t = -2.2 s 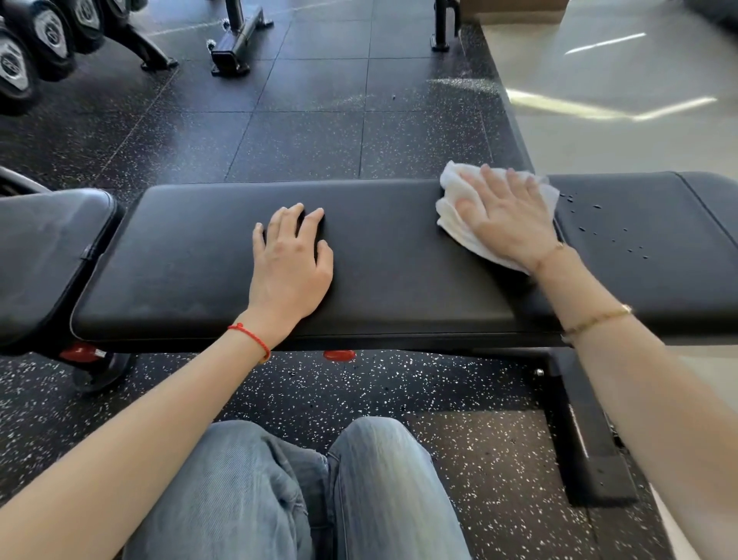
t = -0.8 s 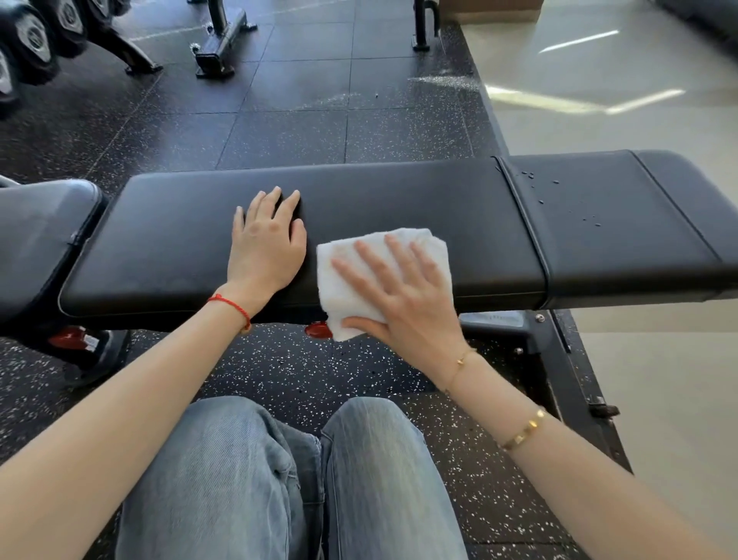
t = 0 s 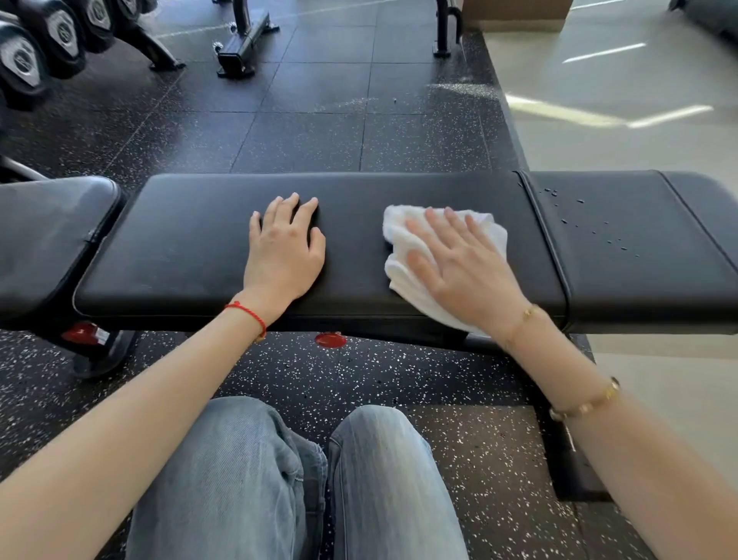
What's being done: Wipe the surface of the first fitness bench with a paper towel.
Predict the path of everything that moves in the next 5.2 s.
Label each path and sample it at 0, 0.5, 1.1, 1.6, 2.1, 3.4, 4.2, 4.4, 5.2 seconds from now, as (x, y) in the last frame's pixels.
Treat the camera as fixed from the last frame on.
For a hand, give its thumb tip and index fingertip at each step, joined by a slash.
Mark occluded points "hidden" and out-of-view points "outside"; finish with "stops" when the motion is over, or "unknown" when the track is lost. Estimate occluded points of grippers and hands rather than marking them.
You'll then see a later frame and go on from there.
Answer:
white paper towel: (444, 264) (470, 262) (456, 243) (472, 280) (555, 227) (554, 213) (605, 262) (577, 213) (579, 246)
left hand: (312, 229)/(309, 199) (313, 229)/(310, 200) (313, 227)/(309, 199) (318, 228)/(319, 200) (449, 216)/(442, 187) (469, 227)/(448, 201) (458, 232)/(442, 208) stops
right hand: (416, 253)/(418, 215) (427, 257)/(434, 213) (419, 231)/(426, 195) (437, 267)/(456, 230) (528, 203)/(540, 177) (530, 202)/(519, 172) (579, 255)/(557, 217) (551, 202)/(542, 171) (555, 236)/(538, 199)

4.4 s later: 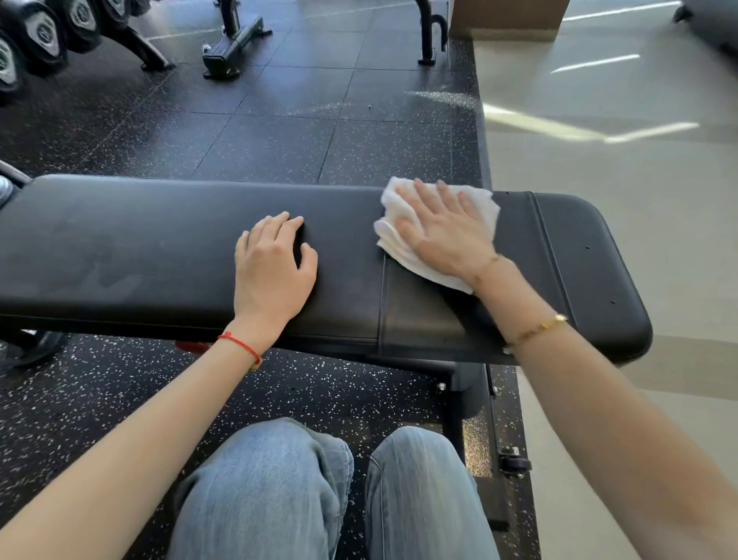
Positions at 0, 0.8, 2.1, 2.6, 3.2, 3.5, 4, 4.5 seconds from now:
white paper towel: (437, 230) (422, 265) (432, 314) (440, 316) (494, 248) (511, 279) (493, 275) (575, 286)
left hand: (302, 245)/(295, 219) (300, 244)/(293, 220) (302, 244)/(294, 218) (302, 243)/(295, 219) (344, 243)/(342, 220) (395, 244)/(388, 214) stops
right hand: (404, 217)/(407, 185) (393, 253)/(386, 214) (397, 359)/(388, 296) (391, 349)/(397, 289) (461, 230)/(468, 199) (478, 264)/(477, 226) (461, 261)/(460, 221) (544, 264)/(551, 226)

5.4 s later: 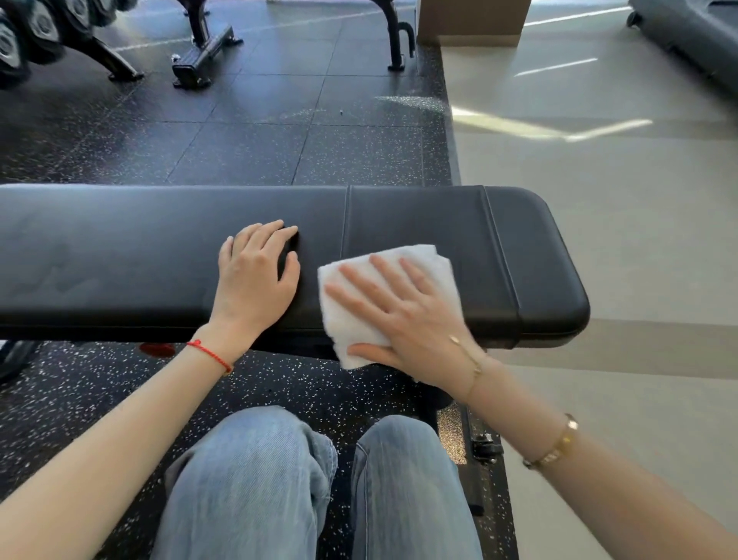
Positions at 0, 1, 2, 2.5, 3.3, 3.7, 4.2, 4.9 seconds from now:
white paper towel: (389, 303) (366, 221) (392, 216) (453, 239) (490, 231) (506, 227) (476, 299) (247, 291)
left hand: (289, 255)/(291, 230) (287, 256)/(288, 230) (288, 256)/(289, 229) (306, 247)/(307, 221) (359, 250)/(355, 218) (358, 250)/(354, 219) (359, 249)/(355, 220) (121, 252)/(130, 230)
right hand: (356, 346)/(345, 285) (333, 213)/(330, 185) (356, 207)/(361, 177) (419, 226)/(420, 194) (456, 217)/(461, 189) (475, 215)/(476, 186) (437, 323)/(425, 267) (186, 308)/(209, 253)

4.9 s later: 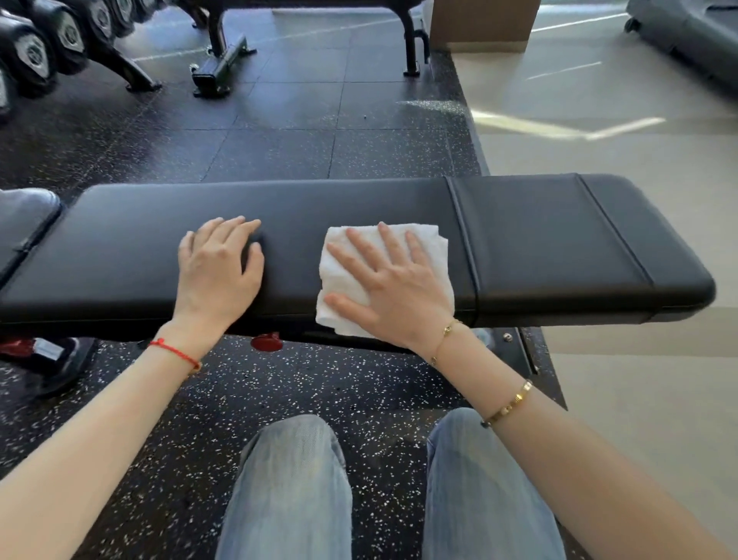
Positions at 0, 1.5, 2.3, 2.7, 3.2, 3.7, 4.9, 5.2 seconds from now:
white paper towel: (384, 278) (366, 286) (311, 288) (337, 289) (291, 288) (303, 293) (286, 284) (235, 243)
left hand: (252, 245)/(253, 225) (240, 249)/(239, 221) (174, 251)/(183, 231) (154, 249)/(162, 229) (152, 249)/(162, 228) (150, 250)/(160, 227) (147, 251)/(154, 229) (103, 246)/(111, 227)
right hand: (333, 296)/(339, 244) (329, 325)/(325, 265) (273, 329)/(263, 271) (299, 322)/(292, 265) (260, 322)/(254, 262) (268, 325)/(266, 270) (240, 288)/(250, 242) (191, 238)/(188, 205)

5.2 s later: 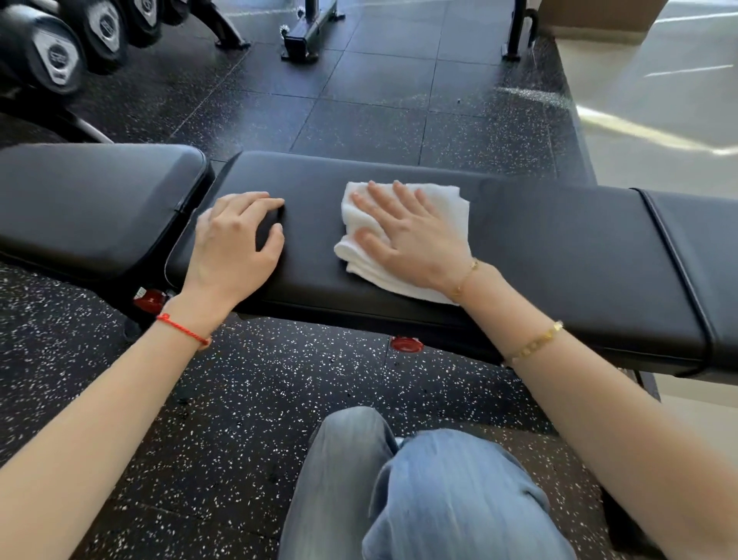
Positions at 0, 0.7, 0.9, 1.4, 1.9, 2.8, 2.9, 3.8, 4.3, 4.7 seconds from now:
white paper towel: (404, 239) (368, 216) (387, 251) (364, 284) (333, 286) (238, 220) (230, 233) (148, 197) (141, 194) (112, 228)
left hand: (276, 225)/(279, 204) (273, 224)/(274, 199) (255, 221)/(262, 199) (243, 219)/(257, 201) (239, 219)/(257, 201) (80, 197)/(91, 174) (64, 195)/(76, 176) (32, 187)/(37, 167) stops
right hand: (364, 229)/(359, 190) (331, 215)/(320, 178) (352, 254)/(338, 213) (319, 317)/(326, 254) (290, 311)/(304, 251) (190, 208)/(197, 177) (184, 222)/(187, 192) (100, 182)/(96, 159) (95, 181)/(86, 153) (61, 220)/(50, 191)

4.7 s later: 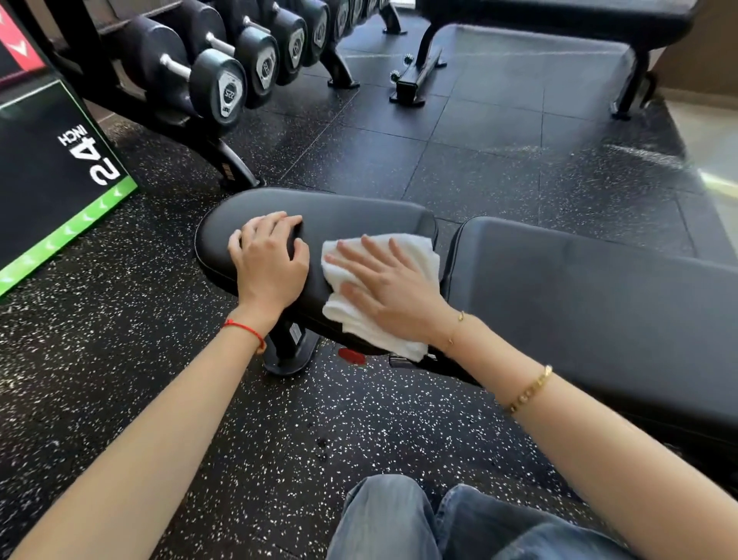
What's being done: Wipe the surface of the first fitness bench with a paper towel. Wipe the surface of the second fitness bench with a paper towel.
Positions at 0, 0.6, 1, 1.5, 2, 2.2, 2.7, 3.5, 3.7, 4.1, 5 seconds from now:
white paper towel: (382, 292) (605, 261) (554, 330) (574, 340) (605, 378) (611, 381) (639, 351) hidden hidden hidden hidden
left hand: (296, 240)/(296, 219) (406, 255)/(414, 233) (454, 282)/(460, 262) (452, 289)/(460, 269) (488, 310)/(494, 290) (495, 317)/(503, 297) (512, 269)/(516, 249) unknown
right hand: (344, 281)/(328, 250) (651, 211)/(602, 197) (510, 308)/(501, 272) (522, 334)/(521, 282) (534, 401)/(556, 334) (546, 403)/(556, 341) (593, 328)/(580, 311) unknown

